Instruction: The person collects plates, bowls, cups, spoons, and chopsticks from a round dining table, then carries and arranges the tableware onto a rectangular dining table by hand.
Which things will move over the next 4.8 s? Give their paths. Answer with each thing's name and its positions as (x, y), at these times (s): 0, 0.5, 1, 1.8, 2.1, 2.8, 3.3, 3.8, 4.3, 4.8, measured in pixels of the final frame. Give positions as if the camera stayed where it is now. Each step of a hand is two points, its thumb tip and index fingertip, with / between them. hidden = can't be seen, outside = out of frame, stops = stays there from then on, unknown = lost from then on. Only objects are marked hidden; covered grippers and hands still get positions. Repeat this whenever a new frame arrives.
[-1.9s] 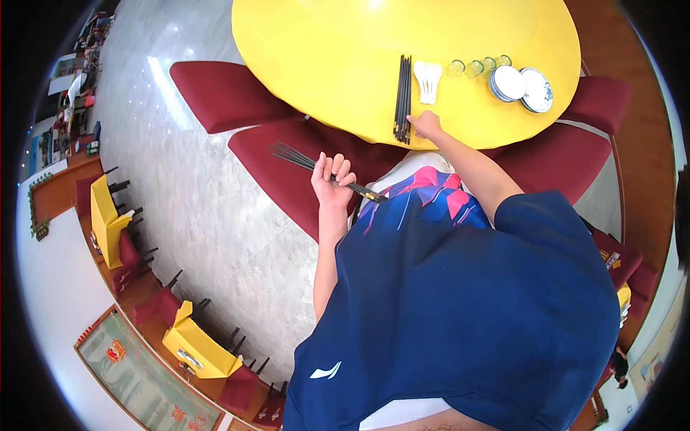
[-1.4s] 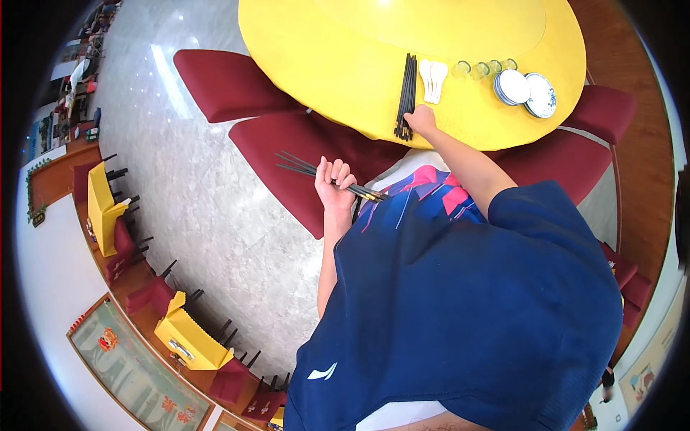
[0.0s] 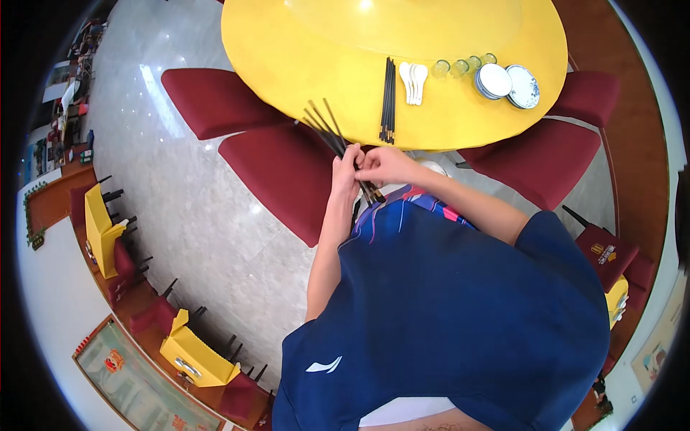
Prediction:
bundle of black chopsticks: (345, 154) (330, 189) (344, 192) (284, 322) (266, 348) (239, 374) (212, 376) (204, 374) (200, 369) (186, 360)
left hand: (356, 142)/(356, 156) (321, 171)/(327, 188) (333, 172)/(355, 169) (287, 318)/(298, 330) (271, 348)/(283, 352) (254, 372)/(250, 368) (224, 384)/(224, 384) (213, 381)/(214, 381) (207, 376)/(208, 376) (192, 366)/(193, 366)
right hand: (359, 176)/(370, 176) (388, 123)/(397, 130) (390, 173)/(394, 172) (244, 322)/(254, 330) (233, 348)/(239, 348) (217, 382)/(221, 383) (194, 373)/(197, 370) (192, 370)/(194, 370) (190, 363)/(192, 363) (177, 355)/(180, 355)

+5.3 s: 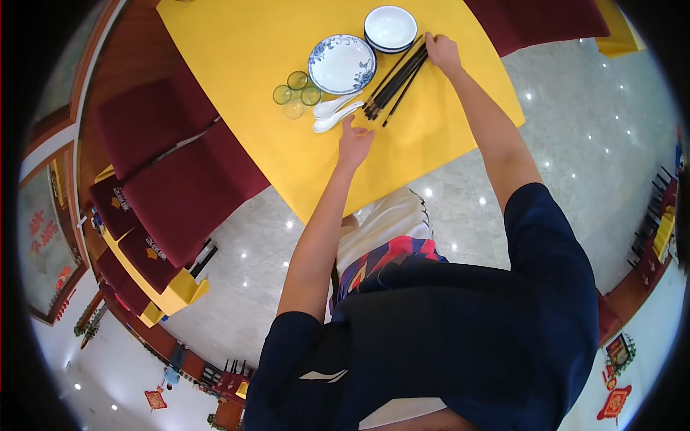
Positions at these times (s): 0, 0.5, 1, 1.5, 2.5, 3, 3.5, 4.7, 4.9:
blue-and-white floral plate: (342, 64) (342, 64) (342, 64) (342, 64) (344, 64) (323, 53) (217, 32) (204, 17) (204, 17)
left hand: (371, 130)/(354, 119) (309, 233)/(311, 226) (255, 282)/(258, 276) (237, 214)/(246, 217) (312, 58)/(303, 58) (291, 49)/(285, 55) (199, 38)/(200, 46) (252, 47)/(248, 59) (304, 47)/(298, 57)
right hand: (425, 37)/(431, 40) (429, 105)/(426, 100) (361, 199)/(379, 184) (339, 196)/(368, 196) (360, 81)/(373, 90) (343, 72)/(347, 87) (233, 35)/(236, 44) (355, 78)/(364, 83) (367, 73)/(379, 77)

